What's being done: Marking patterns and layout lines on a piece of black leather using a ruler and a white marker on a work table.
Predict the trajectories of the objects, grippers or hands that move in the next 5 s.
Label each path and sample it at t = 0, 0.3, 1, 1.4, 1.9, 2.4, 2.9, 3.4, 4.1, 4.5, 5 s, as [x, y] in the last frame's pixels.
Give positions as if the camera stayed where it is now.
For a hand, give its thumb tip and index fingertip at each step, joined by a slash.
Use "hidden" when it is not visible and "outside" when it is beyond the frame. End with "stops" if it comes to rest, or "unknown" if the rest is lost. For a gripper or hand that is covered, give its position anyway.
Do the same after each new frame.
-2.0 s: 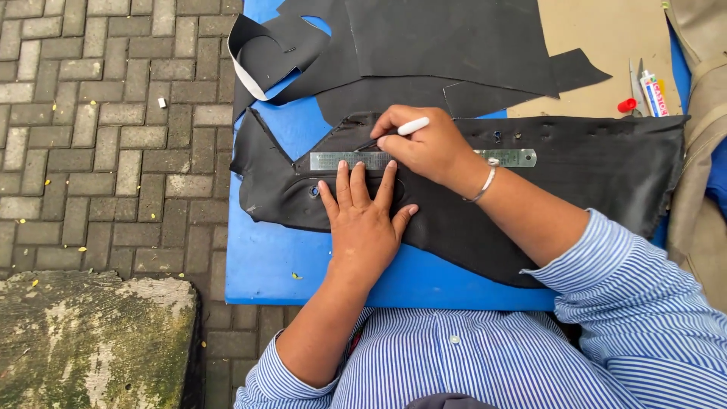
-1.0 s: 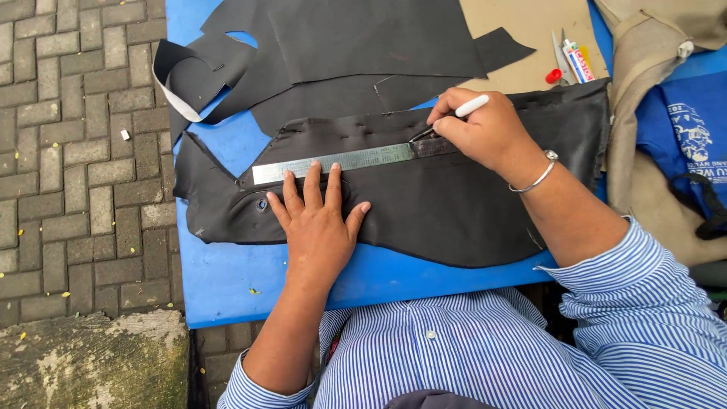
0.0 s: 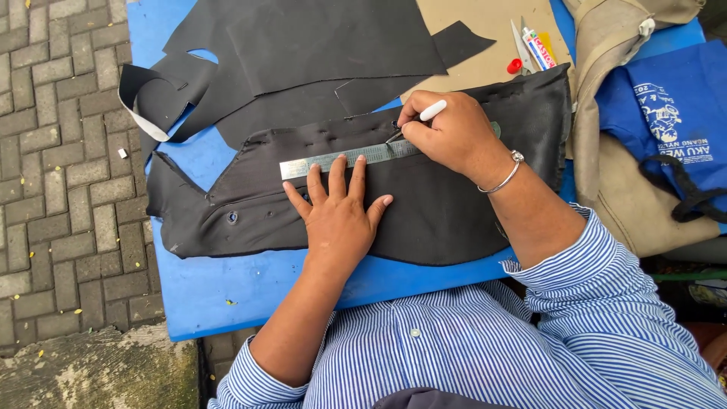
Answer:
black marker with white cap: [416, 122] [424, 120] [475, 113] [497, 102] [527, 90] [495, 104] [516, 95] [541, 88] [570, 70] [460, 95] [291, 127]
steel ruler: [390, 151] [390, 150] [387, 151] [389, 151] [433, 148] [440, 140] [439, 141] [440, 142] [424, 143] [363, 146] [352, 148]
left hand: [387, 196]/[359, 157] [394, 196]/[362, 159] [394, 198]/[363, 161] [395, 197]/[364, 160] [437, 199]/[404, 154] [442, 193]/[409, 147] [443, 191]/[410, 147] [442, 192]/[410, 149] [419, 195]/[392, 149] [357, 194]/[331, 150] [344, 197]/[317, 161]
right hand: [411, 125]/[407, 128] [414, 129]/[412, 125] [452, 121]/[452, 120] [479, 111]/[478, 111] [504, 102]/[501, 104] [481, 112]/[477, 114] [505, 104]/[503, 107] [529, 89]/[536, 93] [549, 74]/[549, 74] [428, 105]/[431, 97] [271, 139]/[267, 132]

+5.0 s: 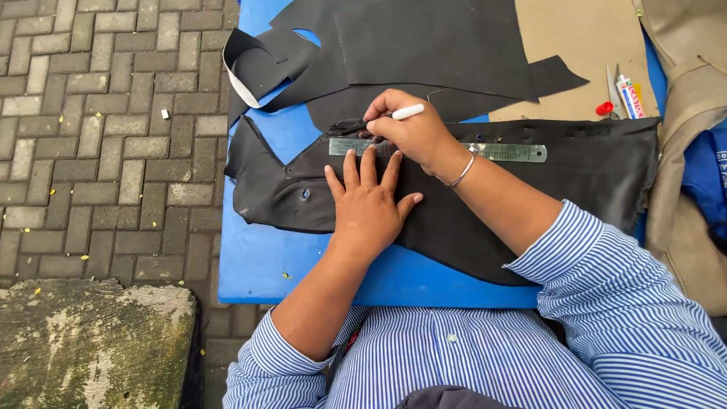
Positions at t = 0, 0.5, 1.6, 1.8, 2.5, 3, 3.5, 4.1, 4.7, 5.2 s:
black marker with white cap: [391, 117] [384, 119] [472, 126] [478, 127] [498, 127] [539, 128] [591, 126] [594, 129] [570, 135] [566, 136]
steel ruler: [437, 150] [433, 150] [436, 151] [436, 151] [436, 153] [437, 152] [442, 152] [495, 150] [490, 151] [489, 152]
left hand: [420, 195]/[397, 156] [417, 197]/[394, 157] [418, 196]/[393, 156] [427, 193]/[395, 154] [430, 195]/[415, 156] [431, 194]/[416, 154] [437, 194]/[419, 155] [489, 197]/[473, 152] stops
right hand: [369, 124]/[366, 117] [365, 130]/[361, 124] [460, 131]/[459, 129] [465, 131]/[464, 130] [481, 135]/[480, 131] [524, 133]/[519, 137] [568, 129]/[562, 129] [562, 132]/[558, 131] [539, 137]/[539, 131] [537, 137]/[537, 133]

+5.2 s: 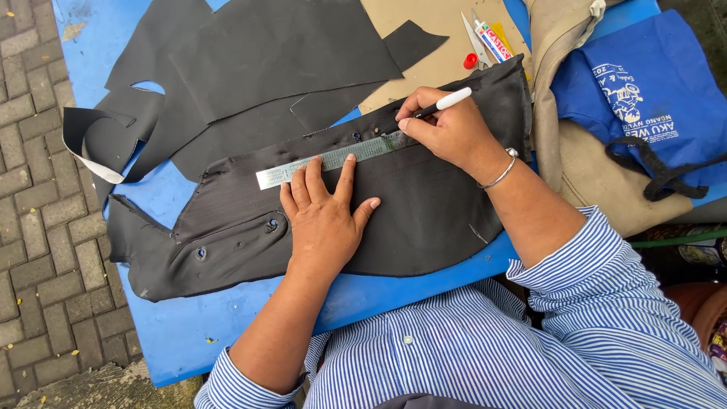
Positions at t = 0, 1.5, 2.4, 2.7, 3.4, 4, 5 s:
black marker with white cap: [428, 111] [493, 74] [492, 78] [500, 74] [505, 68] [237, 146] [270, 148]
steel ruler: [365, 150] [403, 144] [403, 141] [403, 142] [360, 151] [306, 167] [304, 168]
left hand: [379, 200]/[349, 157] [408, 194]/[380, 150] [409, 192]/[381, 150] [410, 193]/[381, 151] [366, 199]/[339, 158] [313, 213]/[291, 176] [315, 214]/[290, 175]
right hand: [402, 121]/[400, 117] [479, 79]/[480, 86] [482, 71]/[492, 85] [493, 60]/[501, 79] [481, 69]/[477, 70] [222, 162]/[213, 153] [259, 163]/[254, 158]

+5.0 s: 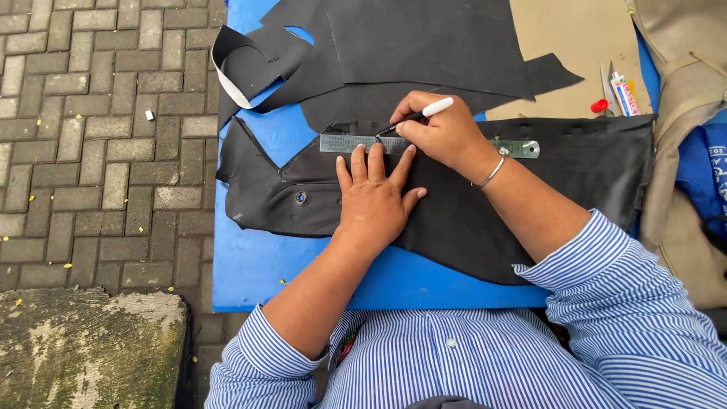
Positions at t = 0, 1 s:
black marker with white cap: [415, 117] [442, 118]
right hand: [400, 127]/[394, 121] [427, 126]/[422, 122]

